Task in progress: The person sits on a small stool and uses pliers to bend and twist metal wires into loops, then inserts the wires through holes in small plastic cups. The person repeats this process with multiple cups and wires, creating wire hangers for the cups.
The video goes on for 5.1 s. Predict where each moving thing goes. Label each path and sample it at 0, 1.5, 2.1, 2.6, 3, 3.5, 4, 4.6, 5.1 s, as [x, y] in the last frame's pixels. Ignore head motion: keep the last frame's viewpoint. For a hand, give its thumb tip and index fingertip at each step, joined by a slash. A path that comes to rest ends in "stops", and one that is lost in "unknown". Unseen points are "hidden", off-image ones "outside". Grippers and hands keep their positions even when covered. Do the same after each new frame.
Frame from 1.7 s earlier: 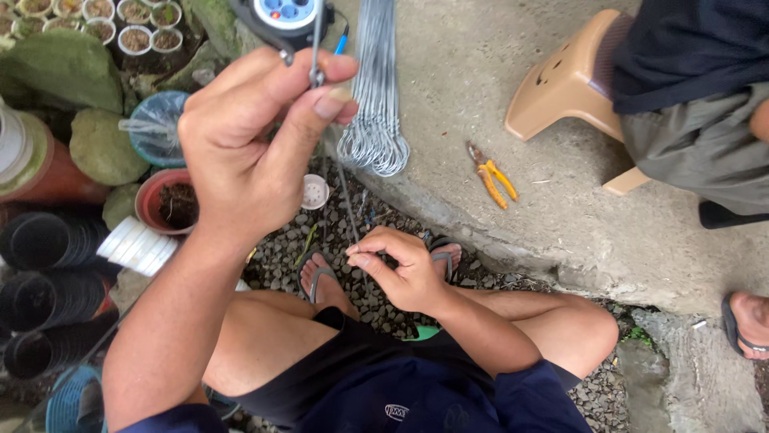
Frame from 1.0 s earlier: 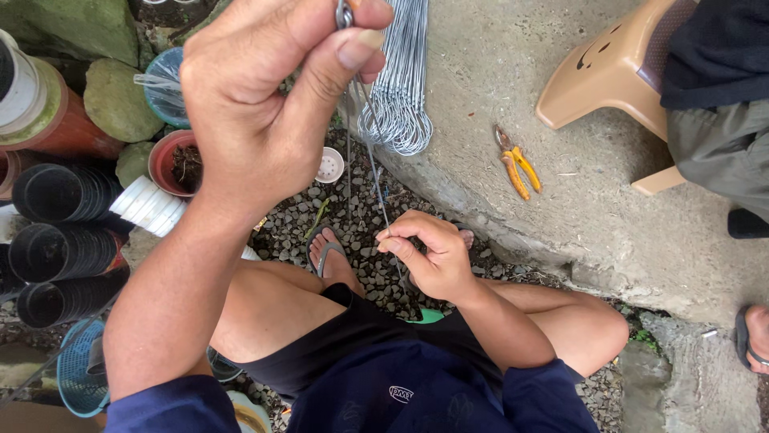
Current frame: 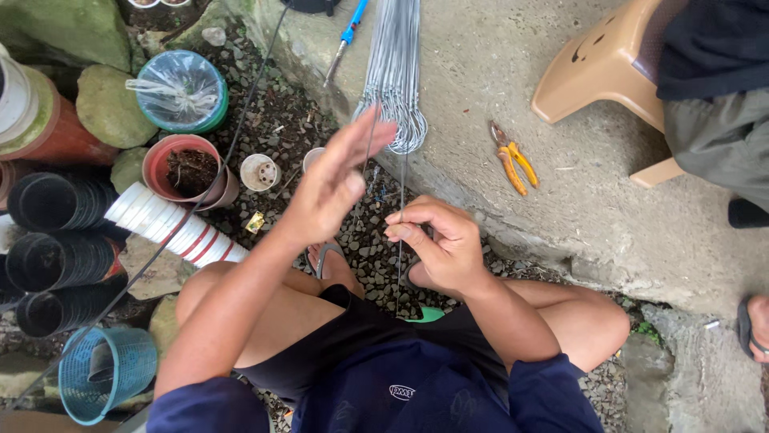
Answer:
three-strand metal wire hanger: [404, 162] [434, 145] [456, 149] [451, 160] [441, 158] [421, 180] [415, 181] [434, 175] [425, 175]
yellow-handled pliers: [509, 155] [509, 155] [509, 155] [509, 155] [509, 155] [509, 155] [509, 164] [547, 178] [542, 176]
left hand: [369, 186]/[373, 110] [397, 209]/[401, 200] [393, 222]/[397, 216] [381, 218]/[383, 211] [405, 231]/[409, 221] [405, 255]/[420, 249] [402, 259]/[412, 243] [420, 267]/[427, 241] [415, 264]/[421, 240]
right hand: [399, 226]/[393, 222] [433, 143]/[439, 127] [453, 182]/[448, 166] [447, 188]/[445, 172] [438, 193]/[434, 178] [496, 181]/[526, 161] [499, 180]/[523, 173] [527, 191]/[545, 201] [445, 247]/[444, 237]

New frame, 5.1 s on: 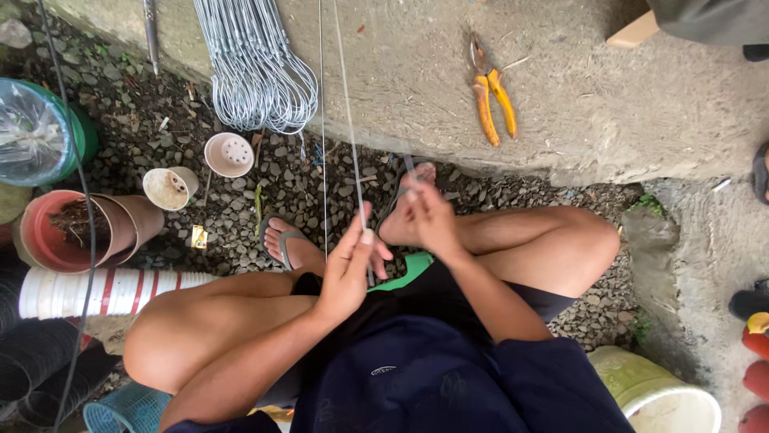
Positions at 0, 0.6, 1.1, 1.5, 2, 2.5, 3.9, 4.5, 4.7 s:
three-strand metal wire hanger: [351, 126] [362, 148] [377, 165] [381, 185] [379, 196] [382, 198] [379, 191] [375, 190] [368, 185]
yellow-handled pliers: [489, 88] [489, 88] [489, 88] [492, 114] [441, 249] [428, 263] [421, 255] [415, 244] [424, 232]
left hand: [369, 240]/[369, 208] [383, 245]/[395, 226] [390, 251]/[402, 227] [389, 256]/[402, 242] [390, 257]/[397, 246] [390, 253]/[396, 248] [387, 249]/[394, 255] [386, 251]/[393, 255] [381, 250]/[390, 253]
right hand: [405, 198]/[403, 184] [385, 209]/[384, 196] [470, 114]/[516, 83] [508, 128]/[514, 123] [458, 279]/[454, 263] [452, 296]/[447, 280] [443, 273]/[435, 245] [440, 245]/[428, 221] [448, 228]/[434, 199]

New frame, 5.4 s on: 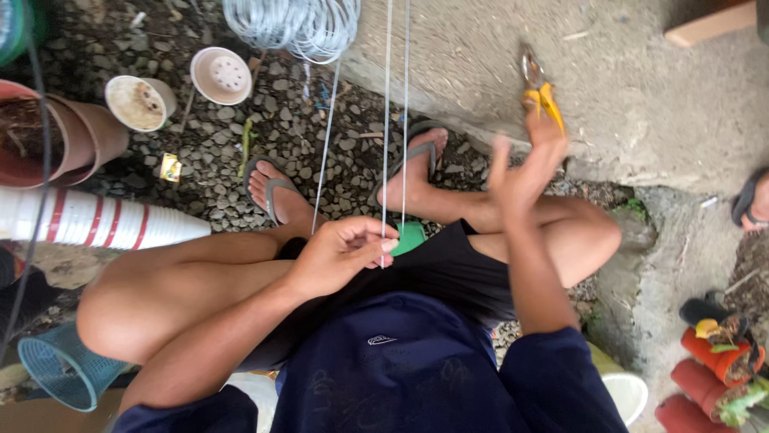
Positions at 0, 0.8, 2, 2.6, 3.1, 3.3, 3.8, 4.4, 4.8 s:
three-strand metal wire hanger: [387, 130] [402, 108] [384, 149] [391, 164] stops
yellow-handled pliers: [540, 99] [537, 92] [537, 92] [487, 185] [440, 259] [439, 262] [441, 264] [440, 268] [435, 262]
left hand: [389, 245]/[396, 239] [376, 240]/[387, 234] [380, 241]/[394, 222] [390, 249]/[398, 236] stops
right hand: [495, 137]/[526, 121] [419, 149]/[407, 165] [491, 100]/[558, 78] [479, 222]/[495, 216] [448, 291]/[453, 276] [449, 292]/[452, 277] [449, 292]/[452, 275] [446, 294]/[451, 264] [441, 278]/[441, 251]

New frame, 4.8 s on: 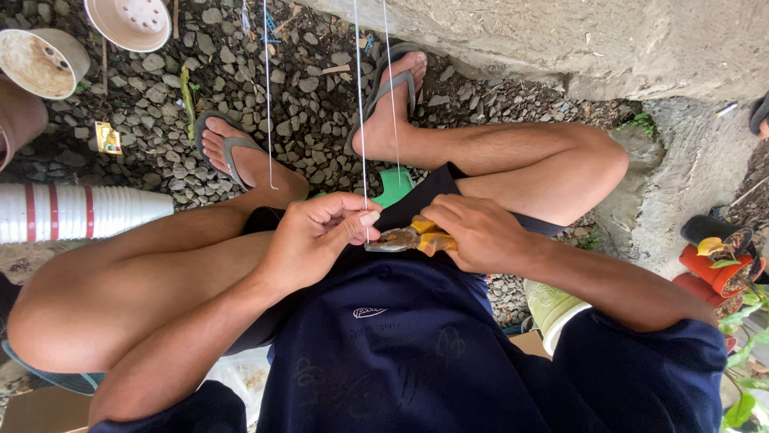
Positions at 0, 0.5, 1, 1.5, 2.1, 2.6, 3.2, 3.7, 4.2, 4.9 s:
three-strand metal wire hanger: [362, 120] [355, 120] [353, 110] [360, 78] [377, 57] [338, 41] [392, 25] [413, 37] [352, 43] [361, 100]
yellow-handled pliers: [419, 236] [426, 220] [429, 190] outside [547, 9] [547, 9] [547, 9] [547, 9] [547, 9] [545, 3]
left hand: [366, 216]/[378, 208] [366, 218]/[379, 211] [362, 216]/[373, 206] [369, 238]/[376, 210] [382, 249]/[386, 220] [379, 257]/[386, 227] [359, 247]/[368, 218] [301, 175]/[297, 154] [355, 217]/[368, 197] [356, 219]/[371, 190]
right hand: [428, 249]/[426, 218] [428, 197]/[440, 184] [449, 175]/[444, 135] outside [366, 123]/[327, 126] [316, 110]/[275, 131] [383, 109]/[356, 122] [399, 135]/[400, 136] [337, 158]/[354, 146] [532, 34]/[573, 2]

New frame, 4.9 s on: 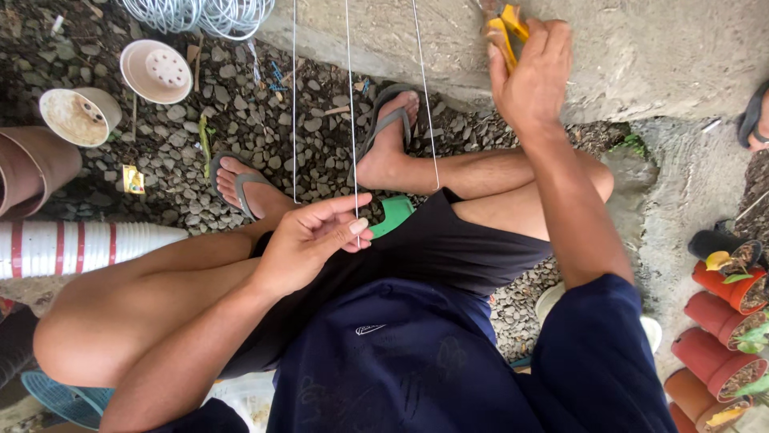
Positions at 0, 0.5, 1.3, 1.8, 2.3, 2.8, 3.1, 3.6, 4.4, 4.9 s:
three-strand metal wire hanger: [352, 120] [354, 157] [357, 161] [356, 158] [358, 156] [361, 152] [361, 153] [361, 158] [356, 156] [354, 152]
yellow-handled pliers: [506, 29] [446, 217] [421, 236] [421, 235] [421, 238] [422, 240] [419, 236] [425, 224] [419, 237] [415, 234]
left hand: [355, 225]/[368, 199] [361, 227]/[371, 213] [363, 224]/[374, 208] [364, 224]/[373, 208] [363, 225]/[374, 210] [365, 225]/[373, 226] [367, 223]/[373, 228] [366, 225]/[376, 224] [362, 221]/[369, 216] [360, 223]/[369, 220]
right hand: [501, 56]/[531, 26] [461, 245]/[455, 226] [445, 264]/[437, 245] [443, 263]/[436, 241] [440, 264]/[440, 239] [437, 257]/[427, 226] [445, 241]/[432, 214] [451, 199]/[449, 186] [442, 258]/[436, 258] [439, 250]/[429, 256]

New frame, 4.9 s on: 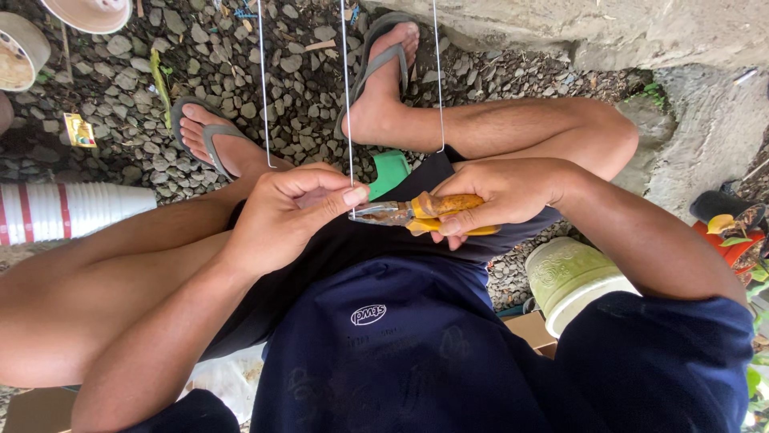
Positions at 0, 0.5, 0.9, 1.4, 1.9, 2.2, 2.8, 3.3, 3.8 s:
three-strand metal wire hanger: [348, 108] [352, 108] [355, 109] [341, 53] outside outside outside outside outside
yellow-handled pliers: [418, 213] [416, 215] [418, 215] [496, 68] outside stops
small white plastic cup: [89, 13] [89, 13] [89, 13] [89, 13] [89, 13] [89, 13] [89, 13] outside outside
left hand: [354, 197]/[364, 193] [355, 201]/[364, 197] [354, 200]/[365, 197] [338, 192]/[354, 181] [357, 227]/[369, 197] [348, 220]/[353, 199] [79, 14]/[60, 3] outside outside
right hand: [444, 232]/[429, 235] [438, 238]/[440, 240] [436, 239]/[435, 231] [494, 108]/[496, 98] [519, 46]/[544, 40] [349, 197]/[341, 179] [342, 188]/[336, 182] stops

